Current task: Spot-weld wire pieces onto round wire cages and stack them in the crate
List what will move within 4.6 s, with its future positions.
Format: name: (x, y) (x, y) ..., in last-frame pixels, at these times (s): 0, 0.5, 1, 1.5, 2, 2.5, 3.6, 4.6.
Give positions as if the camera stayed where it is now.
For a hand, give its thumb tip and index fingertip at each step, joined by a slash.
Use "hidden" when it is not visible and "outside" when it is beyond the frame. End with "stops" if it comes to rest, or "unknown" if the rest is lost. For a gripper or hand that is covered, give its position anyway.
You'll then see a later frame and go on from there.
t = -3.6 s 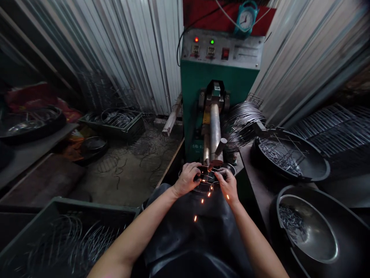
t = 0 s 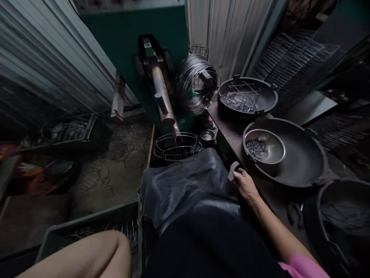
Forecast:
round wire cage: (178, 147) (178, 147) (178, 144) (178, 145) (178, 146) (176, 144) (173, 148) (172, 152)
flat metal hand tool: (233, 171) (228, 171) (222, 161) (215, 150) (225, 160) (196, 131) (186, 139) (193, 143)
right hand: (233, 172)/(236, 169) (227, 176)/(226, 169) unknown

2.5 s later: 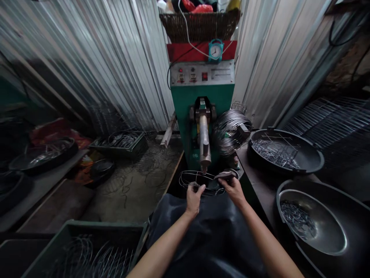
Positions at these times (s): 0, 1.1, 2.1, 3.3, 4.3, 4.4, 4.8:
round wire cage: (201, 182) (199, 187) (197, 191) (198, 182) (203, 182) stops
flat metal hand tool: (224, 176) (214, 181) (219, 188) (214, 174) (220, 174) (225, 173) (230, 179)
left hand: (204, 184)/(199, 186) (207, 193)/(201, 193) (195, 193)/(190, 193) (191, 182)/(189, 184) (210, 184)/(193, 182) (209, 184)/(193, 181) (202, 185)/(193, 182)
right hand: (219, 178)/(219, 175) (209, 184)/(209, 182) (213, 191)/(214, 187) (208, 176)/(209, 176) (214, 176)/(215, 175) (219, 176)/(218, 175) (227, 180)/(226, 178)

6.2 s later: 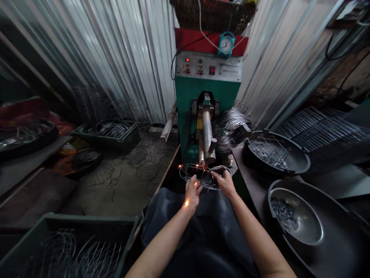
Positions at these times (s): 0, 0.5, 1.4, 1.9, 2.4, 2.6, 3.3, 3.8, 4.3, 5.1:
flat metal hand tool: (217, 169) (231, 179) (216, 172) (214, 167) (232, 180) (230, 181) (214, 168) (214, 169) (230, 170) (217, 173)
left hand: (194, 176)/(194, 179) (211, 182)/(206, 183) (198, 180)/(196, 182) (197, 175)/(198, 179) (217, 193)/(207, 181) (216, 191)/(207, 184) (204, 180)/(195, 178) (204, 180)/(195, 179) (204, 180)/(195, 178) (191, 179)/(188, 181)
right hand: (212, 172)/(212, 171) (228, 179)/(227, 177) (211, 176)/(211, 174) (209, 170)/(209, 169) (228, 181)/(228, 179) (225, 182)/(225, 179) (209, 171)/(210, 170) (210, 171)/(212, 170) (223, 170)/(224, 170) (212, 176)/(212, 174)

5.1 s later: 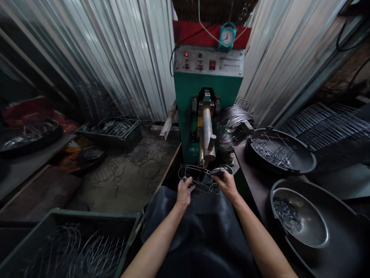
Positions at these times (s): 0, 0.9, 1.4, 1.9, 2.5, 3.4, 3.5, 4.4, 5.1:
round wire cage: (199, 178) (200, 181) (203, 180) (208, 183) (201, 180) (199, 179) (200, 179) (200, 183) (202, 185)
flat metal hand tool: (217, 172) (214, 167) (244, 178) (235, 186) (220, 175) (216, 168) (221, 171) (218, 175) (218, 181)
left hand: (191, 178)/(188, 180) (190, 176)/(192, 178) (209, 181)/(198, 177) (207, 182)/(200, 182) (196, 179)/(192, 181) (194, 174)/(192, 178) (194, 175)/(192, 178) (181, 179)/(185, 187) (183, 178)/(187, 186)
right hand: (212, 175)/(212, 173) (210, 170)/(211, 169) (237, 177)/(237, 175) (229, 186)/(229, 182) (214, 177)/(214, 175) (211, 171)/(212, 171) (216, 173)/(216, 172) (213, 180)/(213, 174) (214, 185)/(213, 181)

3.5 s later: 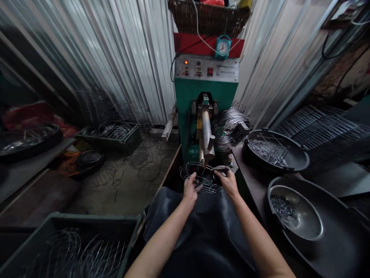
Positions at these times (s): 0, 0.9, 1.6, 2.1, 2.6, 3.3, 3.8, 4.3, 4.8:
flat metal hand tool: (220, 169) (217, 172) (218, 178) (218, 173) (214, 173) (217, 172) (217, 171) (214, 167) (214, 165)
left hand: (194, 173)/(193, 177) (182, 178)/(186, 186) (184, 178)/(187, 185) (183, 175)/(187, 180) (182, 179)/(186, 186) (183, 182)/(187, 189) (186, 176)/(191, 180) (184, 177)/(188, 182) (186, 177)/(190, 183)
right hand: (215, 171)/(215, 170) (213, 177)/(212, 172) (214, 182)/(213, 179) (213, 174)/(213, 173) (211, 175)/(210, 172) (212, 179)/(213, 176) (212, 175)/(212, 173) (209, 170)/(210, 169) (210, 168)/(210, 167)

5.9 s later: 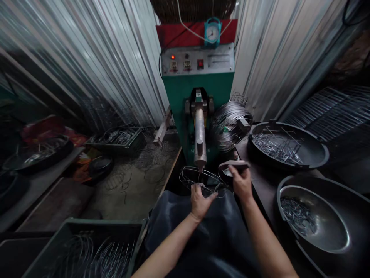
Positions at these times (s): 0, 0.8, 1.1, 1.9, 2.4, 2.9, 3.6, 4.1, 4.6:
round wire cage: (201, 181) (204, 186) (203, 184) (200, 182) (195, 196) (174, 199) (180, 222) (185, 216) (187, 220)
flat metal hand tool: (234, 165) (219, 177) (210, 168) (221, 162) outside hidden hidden hidden hidden
left hand: (209, 193)/(201, 191) (210, 193)/(200, 188) (203, 186)/(195, 184) (200, 183)/(194, 180) (192, 207)/(186, 196) (170, 205)/(165, 193) (169, 215)/(165, 200) (155, 221)/(159, 218) (135, 224)/(153, 215)
right hand: (231, 167)/(230, 163) (215, 181)/(213, 177) (207, 174)/(206, 171) (217, 163)/(216, 163) outside (289, 263)/(291, 262) (206, 228)/(206, 218) (211, 218)/(208, 215) (215, 208)/(213, 206)

